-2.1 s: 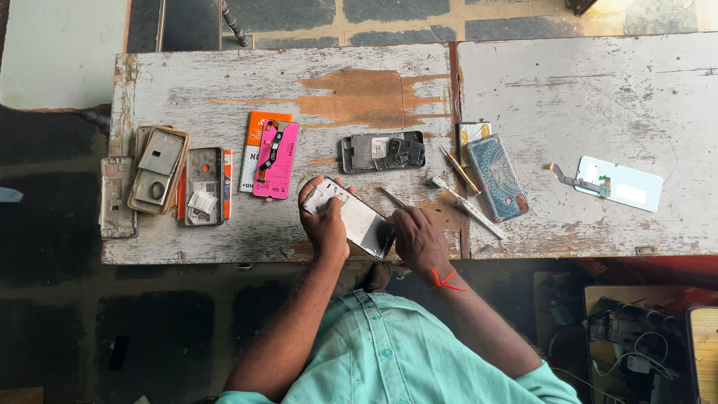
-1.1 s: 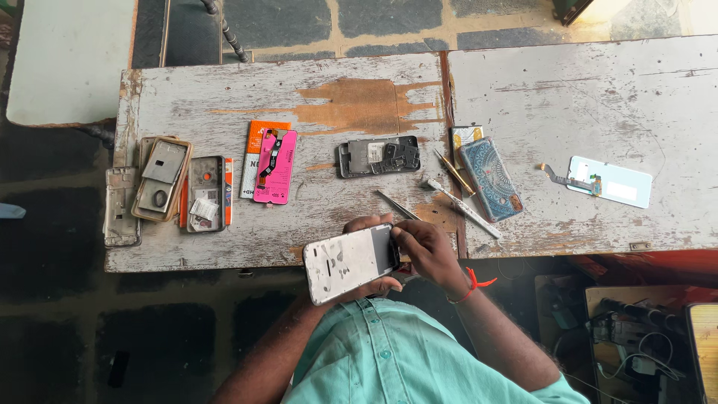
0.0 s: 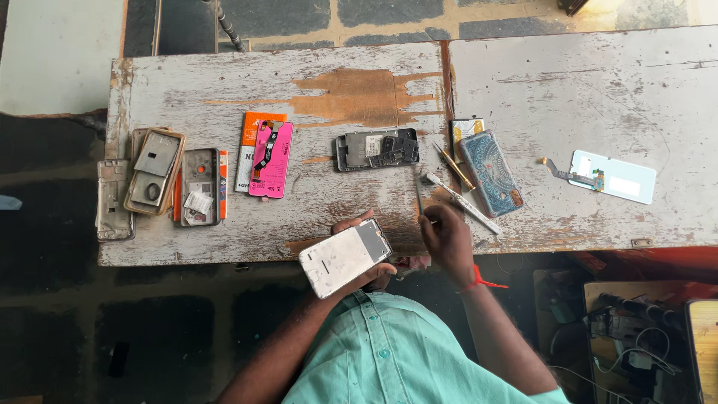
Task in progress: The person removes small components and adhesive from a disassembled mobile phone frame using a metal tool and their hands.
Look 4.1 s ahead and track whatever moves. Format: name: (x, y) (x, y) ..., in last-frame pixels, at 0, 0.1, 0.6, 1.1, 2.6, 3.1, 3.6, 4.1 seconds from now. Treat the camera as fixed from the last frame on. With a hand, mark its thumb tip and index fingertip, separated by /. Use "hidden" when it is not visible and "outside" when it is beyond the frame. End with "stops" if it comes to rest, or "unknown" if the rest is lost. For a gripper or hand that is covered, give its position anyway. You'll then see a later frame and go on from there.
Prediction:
silver phone frame: (344, 258) (348, 253) (358, 252) stops
metal tweezers: (421, 202) (443, 207) (420, 252) (414, 260) (422, 248) stops
left hand: (394, 277)/(361, 222) (395, 272)/(365, 219) (396, 259)/(381, 224) (393, 252)/(382, 226) (397, 253)/(369, 222) (397, 253)/(373, 222) (395, 253)/(378, 222) (395, 255)/(380, 225)
right hand: (420, 219)/(424, 215) (422, 224)/(426, 216) (397, 242)/(395, 232) (394, 248)/(390, 236) (396, 237)/(398, 230) stops

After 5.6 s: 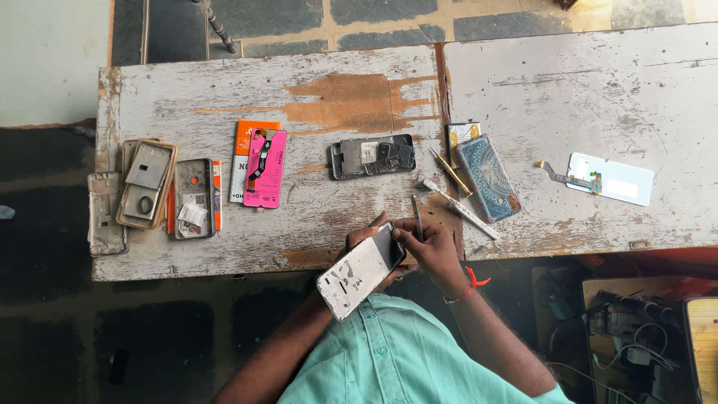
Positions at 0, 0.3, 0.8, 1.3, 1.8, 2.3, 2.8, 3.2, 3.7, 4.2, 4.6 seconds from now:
silver phone frame: (361, 270) (365, 282) (363, 289) (376, 306) (384, 310) (382, 305) (352, 276) (335, 245) (338, 224) stops
metal tweezers: (417, 218) (427, 220) (446, 219) (419, 248) (411, 246) (408, 241) (476, 207) (461, 214) (447, 250) (424, 254) (418, 256)
left hand: (402, 273)/(389, 232) (405, 289)/(392, 242) (410, 296)/(390, 247) (410, 288)/(397, 263) (401, 286)/(399, 265) (403, 291)/(398, 262) (398, 278)/(384, 250) (365, 263)/(367, 228) (359, 236)/(364, 215) stops
right hand: (398, 233)/(395, 228) (402, 232)/(401, 239) (426, 233)/(417, 234) (412, 250)/(414, 239) (407, 254)/(413, 239) (404, 249)/(410, 238) (462, 221)/(453, 235) (454, 228)/(443, 234) (434, 240)/(432, 236) (396, 245)/(397, 235) (394, 244)/(393, 234)

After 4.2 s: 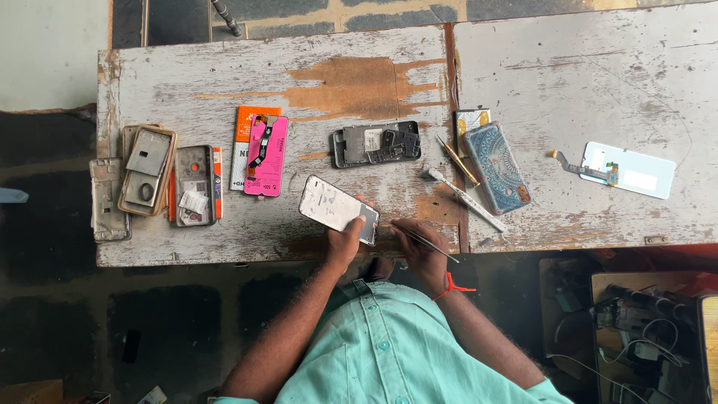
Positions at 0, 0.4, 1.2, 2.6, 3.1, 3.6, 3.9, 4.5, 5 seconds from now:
silver phone frame: (339, 210) (338, 210) (340, 210) (357, 226) stops
metal tweezers: (424, 241) (418, 243) (419, 245) (414, 247) (404, 254) (404, 251) (412, 245) (413, 243) (416, 241)
left hand: (362, 219)/(362, 199) (361, 220)/(360, 199) (362, 219)/(362, 199) (374, 230)/(370, 197) stops

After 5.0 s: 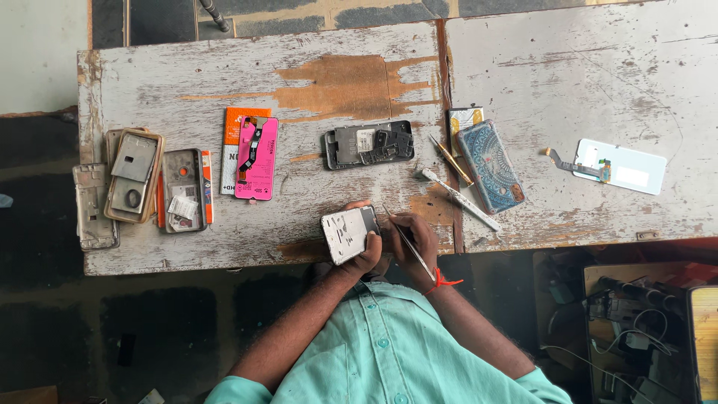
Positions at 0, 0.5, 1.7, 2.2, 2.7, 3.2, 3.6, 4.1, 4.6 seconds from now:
silver phone frame: (350, 233) (334, 213) (337, 207) (336, 210) (334, 210) (334, 206) (327, 204) (327, 241) (336, 262)
metal tweezers: (411, 246) (445, 202) (419, 202) (414, 200) (408, 195) (415, 201) (423, 218) (449, 230) (458, 238)
left hand: (369, 237)/(364, 201) (356, 231)/(362, 214) (348, 223)/(360, 203) (347, 226)/(360, 206) (347, 225)/(359, 206) (347, 222)/(359, 205) (337, 212)/(357, 193) (361, 259)/(365, 212) (378, 282)/(389, 244)
right hand: (390, 227)/(395, 220) (418, 214)/(421, 206) (391, 221)/(392, 214) (383, 217)/(390, 210) (382, 214)/(391, 207) (394, 209)/(402, 201) (401, 219)/(404, 211) (429, 234)/(432, 222) (434, 239)/(438, 229)

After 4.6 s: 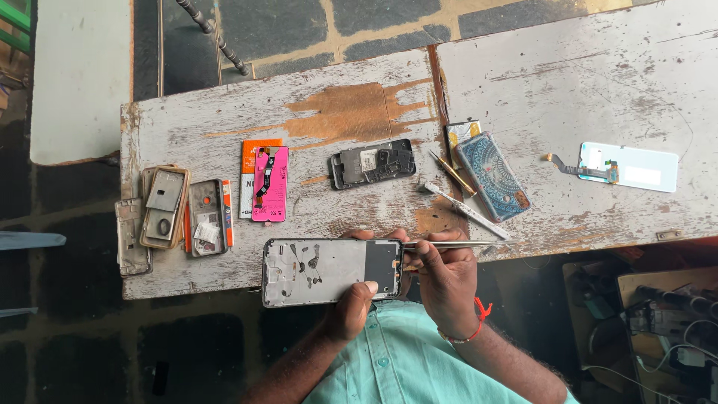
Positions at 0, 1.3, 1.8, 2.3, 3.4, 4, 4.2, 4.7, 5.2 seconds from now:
silver phone frame: (332, 272) (359, 302) (350, 306) (356, 313) (389, 312) (373, 306) (362, 293) (344, 276) (334, 244)
metal tweezers: (451, 245) (443, 302) (451, 291) (483, 297) (403, 241) (418, 229) (439, 219) (433, 225) (432, 247)
left hand: (373, 290)/(382, 253) (395, 289)/(375, 246) (389, 292)/(370, 252) (391, 296)/(376, 258) (387, 291)/(397, 262) (394, 299)/(393, 252) (392, 297)/(384, 247) (384, 284)/(373, 236) (360, 252)/(353, 225)
right hand: (427, 247)/(431, 237) (396, 256)/(421, 262) (404, 261)/(423, 263) (441, 252)/(434, 242) (398, 255)/(403, 243) (408, 246)/(411, 242) (420, 240)/(421, 240) (417, 245)/(412, 241) (421, 244)/(420, 240)

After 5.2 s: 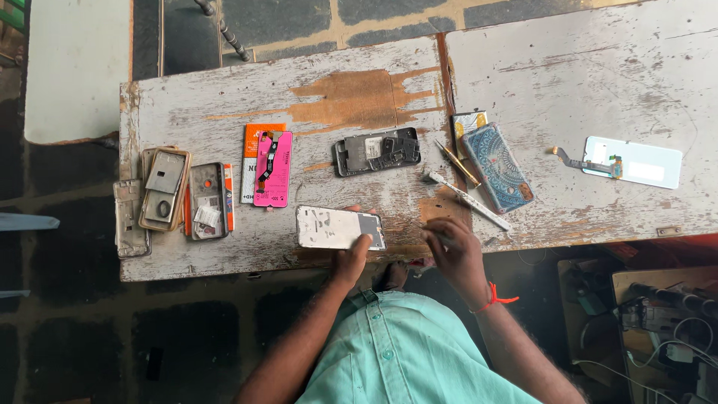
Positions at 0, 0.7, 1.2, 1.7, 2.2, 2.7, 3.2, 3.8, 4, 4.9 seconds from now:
silver phone frame: (341, 229) (348, 241) (351, 243) (349, 242) (349, 241) (348, 242) (339, 216) (349, 205) stops
metal tweezers: (442, 235) (414, 249) (413, 248) (412, 245) (414, 246) (412, 248) (437, 267) (455, 253) (426, 251) (403, 264)
left hand: (368, 237)/(360, 210) (377, 244)/(361, 213) (378, 245)/(363, 213) (379, 244)/(362, 214) (379, 244)/(363, 214) (379, 245)/(364, 215) (363, 231)/(366, 216) (366, 221)/(370, 206) stops
right hand: (430, 231)/(429, 227) (401, 243)/(402, 235) (397, 242)/(401, 235) (400, 239)/(400, 234) (402, 241)/(405, 236) (395, 238)/(399, 238) (426, 248)/(422, 231) (418, 234)/(416, 227) (396, 239)/(398, 230) (388, 248)/(386, 236)

